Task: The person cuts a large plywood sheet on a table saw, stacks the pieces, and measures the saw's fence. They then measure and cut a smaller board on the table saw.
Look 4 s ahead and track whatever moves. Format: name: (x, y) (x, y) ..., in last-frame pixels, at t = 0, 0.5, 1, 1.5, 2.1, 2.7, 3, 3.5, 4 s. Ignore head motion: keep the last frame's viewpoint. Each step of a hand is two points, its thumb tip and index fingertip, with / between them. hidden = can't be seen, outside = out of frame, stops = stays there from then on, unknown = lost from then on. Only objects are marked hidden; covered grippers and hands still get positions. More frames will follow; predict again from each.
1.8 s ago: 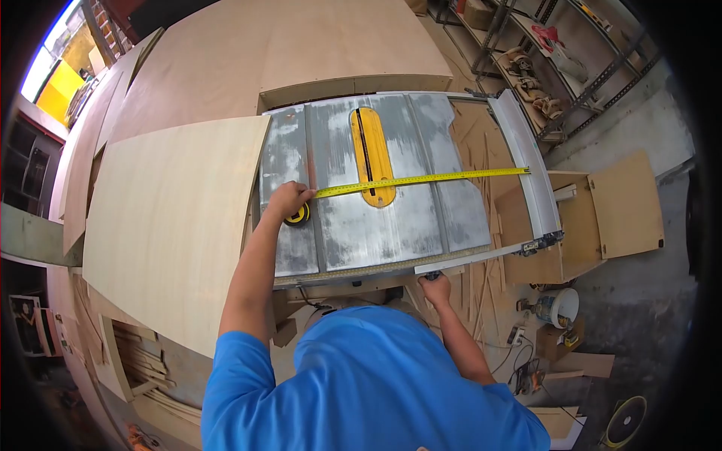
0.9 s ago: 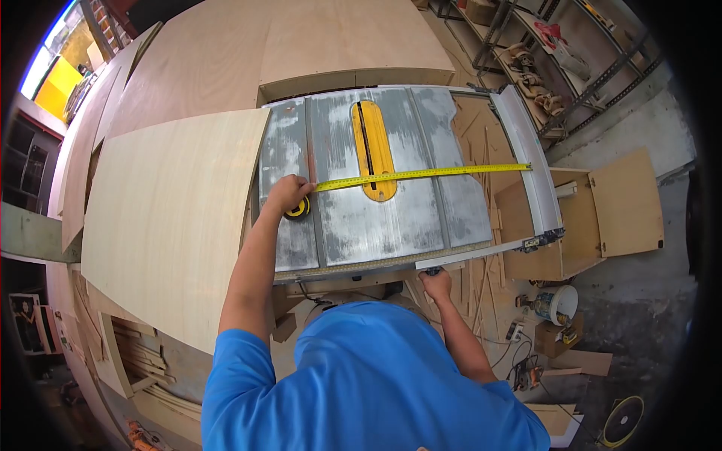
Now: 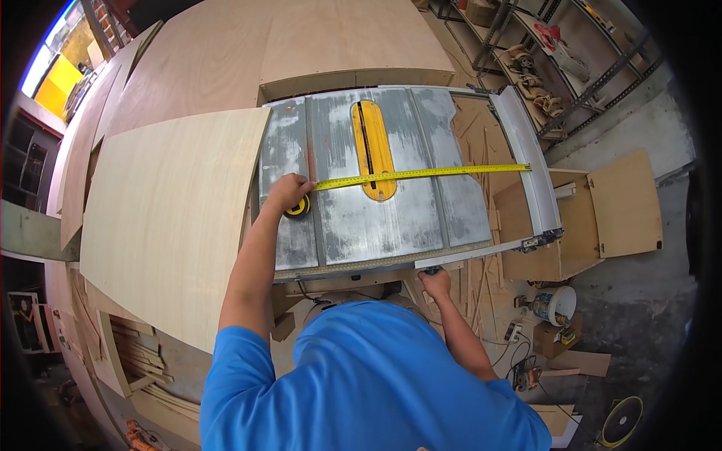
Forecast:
yellow tape measure: (297, 206) (297, 206) (299, 271) (326, 365) (316, 279) (315, 282) (315, 282) (315, 282) hidden
pale plywood sheet: (174, 213) (174, 213) (174, 213) (174, 213) (174, 213) (155, 269) (150, 265) (186, 339) (200, 370)
yellow pencil: hidden hidden (460, 276) (411, 282) (346, 285) (321, 294) (336, 379) (406, 404) (351, 426)
left hand: (314, 185)/(305, 190) (313, 185)/(304, 190) (321, 248)/(313, 258) (312, 339)/(324, 343) (314, 283)/(307, 280) (191, 346)/(209, 340) (192, 336)/(207, 330) (238, 403)/(250, 390) (281, 424)/(293, 415)
right hand: (422, 273)/(430, 276) (422, 273)/(429, 275) (477, 247)/(472, 249) (441, 252)/(438, 258) (342, 295)/(338, 296) (318, 303)/(320, 301) (334, 385)/(336, 385) (400, 409)/(399, 407) (343, 430)/(343, 426)

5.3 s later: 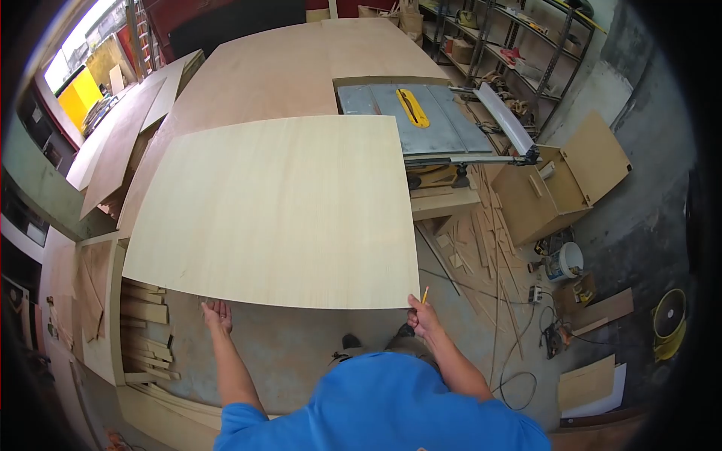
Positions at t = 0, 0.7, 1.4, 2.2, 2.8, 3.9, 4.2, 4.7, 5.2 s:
pale plywood sheet: (280, 209) (371, 226) (399, 216) (405, 227) (430, 216) (427, 195) (425, 187) (419, 171) (415, 151)
yellow pencil: (424, 297) (524, 317) (507, 317) (484, 315) hidden (496, 275) (492, 264) (483, 237) (473, 208)
left hand: (199, 301)/(211, 300) (248, 336)/(262, 322) (286, 330)/(300, 319) (223, 307)/(230, 314) (276, 285)/(271, 278) (291, 261)/(280, 250) (290, 249)/(279, 239) (287, 223)/(273, 217) (288, 192)/(274, 189)
right hand: (411, 296)/(416, 304) (531, 302)/(524, 304) (528, 299)/(518, 308) (481, 302)/(474, 310) (501, 292)/(496, 301) (486, 266)/(483, 275) (484, 255)/(480, 264) (474, 229)/(472, 239) (463, 200)/(462, 212)

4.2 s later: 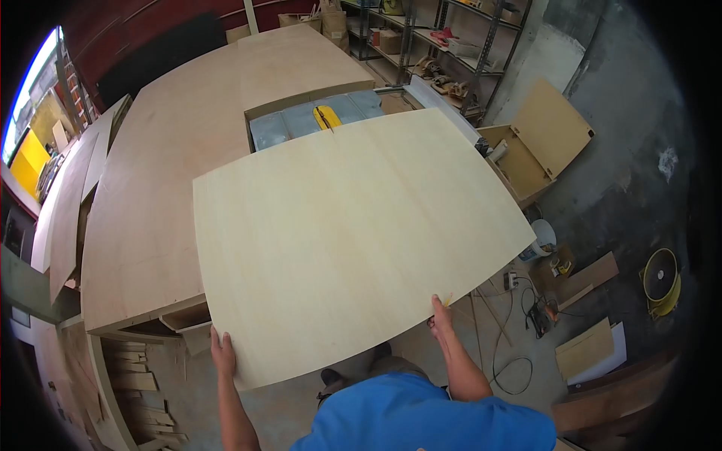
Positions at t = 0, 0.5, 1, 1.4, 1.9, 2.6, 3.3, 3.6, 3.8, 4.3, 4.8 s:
pale plywood sheet: (353, 235) (346, 216) (340, 193) (334, 175) (337, 164) (326, 145) (319, 124) (359, 96) (361, 95) (369, 87) (346, 101)
yellow pencil: (447, 302) (432, 273) (415, 241) (396, 211) (429, 183) (407, 145) (381, 114) (371, 102) (385, 106) (433, 92) (366, 132)
left hand: (226, 334)/(214, 324) (218, 304)/(205, 298) (211, 268)/(199, 266) (206, 238)/(196, 236) (332, 243)/(320, 224) (313, 196)/(305, 184) (295, 154)/(290, 145) (291, 140)/(285, 133) (298, 147)/(288, 139) (369, 123)/(362, 129) (326, 104)/(319, 103)
right hand: (435, 295)/(433, 305) (420, 267)/(419, 277) (403, 234)/(403, 247) (386, 205)/(387, 218) (421, 180)/(429, 187) (402, 143)/(409, 146) (375, 113)/(384, 116) (367, 101)/(375, 105) (381, 101)/(388, 109) (424, 88)/(422, 94) (434, 102)/(429, 102)

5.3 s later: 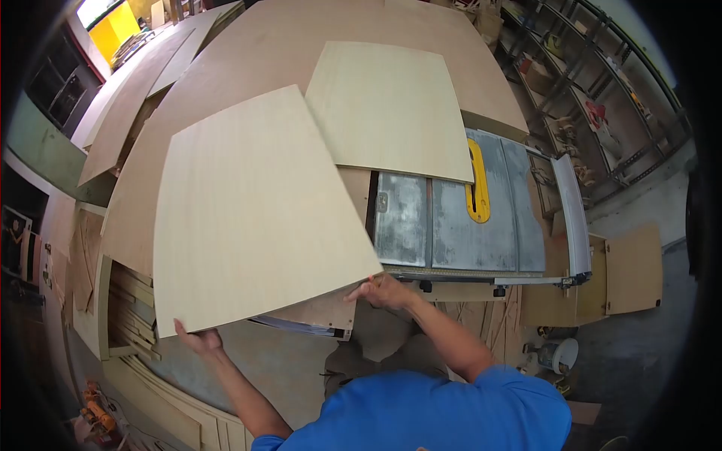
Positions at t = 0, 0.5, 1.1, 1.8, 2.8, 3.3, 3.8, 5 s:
pale plywood sheet: (254, 214) (176, 217) (161, 210) stops
pale plywood panel: (386, 110) (378, 109) (408, 136) (357, 329) (487, 381) (518, 349) (516, 340) (519, 302)
yellow pencil: (376, 277) (420, 257) (498, 215) outside outside outside (476, 434) (491, 406)
left hand: (178, 318)/(183, 302) (130, 302)/(127, 310) (257, 201)/(247, 172) (263, 405)/(279, 381) (426, 384)/(409, 360) (465, 353)/(460, 326) (470, 340)/(463, 314) (475, 296)/(467, 270)
right hand: (373, 267)/(368, 279) (431, 157)/(428, 166) (469, 192)/(471, 198) outside outside (481, 440)/(483, 436) (471, 428)/(471, 427) (484, 397)/(482, 398)

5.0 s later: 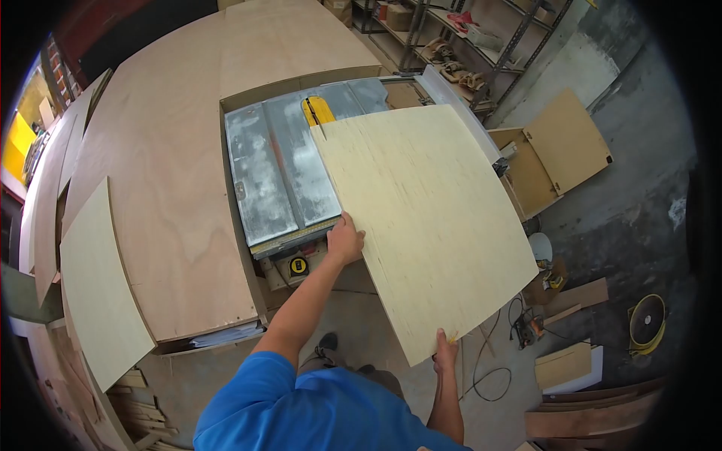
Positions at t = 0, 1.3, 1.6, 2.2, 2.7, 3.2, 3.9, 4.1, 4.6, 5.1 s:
pale plywood panel: (426, 220) (421, 172) (410, 149) (399, 132) (399, 128) (370, 90) (370, 69) (367, 72) (389, 87) (244, 160)
yellow pencil: (455, 337) (461, 267) (447, 231) (435, 210) (423, 192) (394, 138) (379, 108) (434, 123) (489, 150) hidden
left hand: (362, 234)/(342, 213) (358, 218)/(339, 206) (345, 188)/(329, 180) (348, 197)/(331, 184) (364, 239)/(350, 215) (341, 179)/(325, 159) (369, 190)/(345, 175) (387, 187)/(369, 175) (374, 128)/(366, 129) (247, 273)/(225, 256)
right hand: (439, 331)/(441, 332) (448, 259)/(449, 264) (433, 226)/(435, 233) (421, 201)/(425, 217) (418, 194)/(427, 189) (390, 144)/(395, 134) (377, 109)/(386, 107) (420, 112)/(418, 121) (486, 134)/(476, 135) (421, 174)/(405, 170)

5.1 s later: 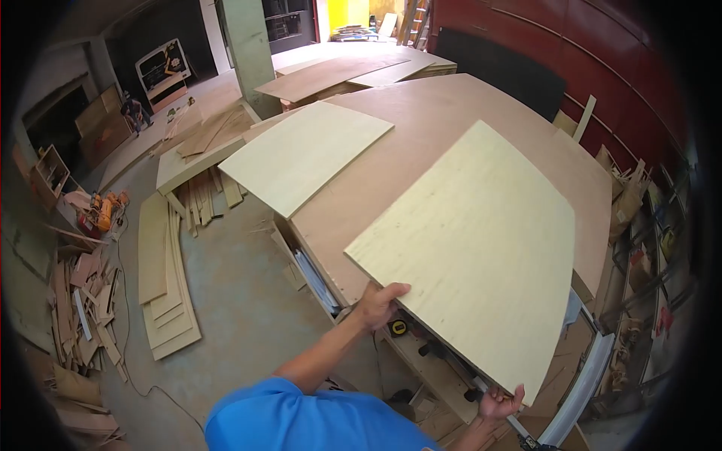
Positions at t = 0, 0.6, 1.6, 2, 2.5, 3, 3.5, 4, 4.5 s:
pale plywood sheet: (307, 149) (307, 149) (307, 149) (267, 210) (259, 204) (316, 118) hidden hidden hidden
pale plywood panel: (479, 248) (243, 164) (276, 135) (267, 133) (272, 127) (267, 110) (268, 109) (288, 135) (250, 94)
yellow pencil: hidden hidden (305, 192) hidden hidden hidden hidden hidden (235, 110)
left hand: (406, 289)/(407, 267) (227, 216)/(236, 217) (224, 165)/(218, 165) (225, 155)/(225, 157) (222, 147)/(226, 149) (226, 131)/(231, 130) (228, 126)/(235, 125) (236, 131)/(241, 133) (240, 130)/(241, 132)
right hand: (522, 385)/(519, 371) (259, 231)/(252, 236) (296, 188)/(310, 194) (295, 184)/(304, 197) (295, 190)/(298, 202) (254, 168)/(252, 175) (249, 170)/(249, 174) (255, 163)/(254, 167) (235, 109)/(235, 110)

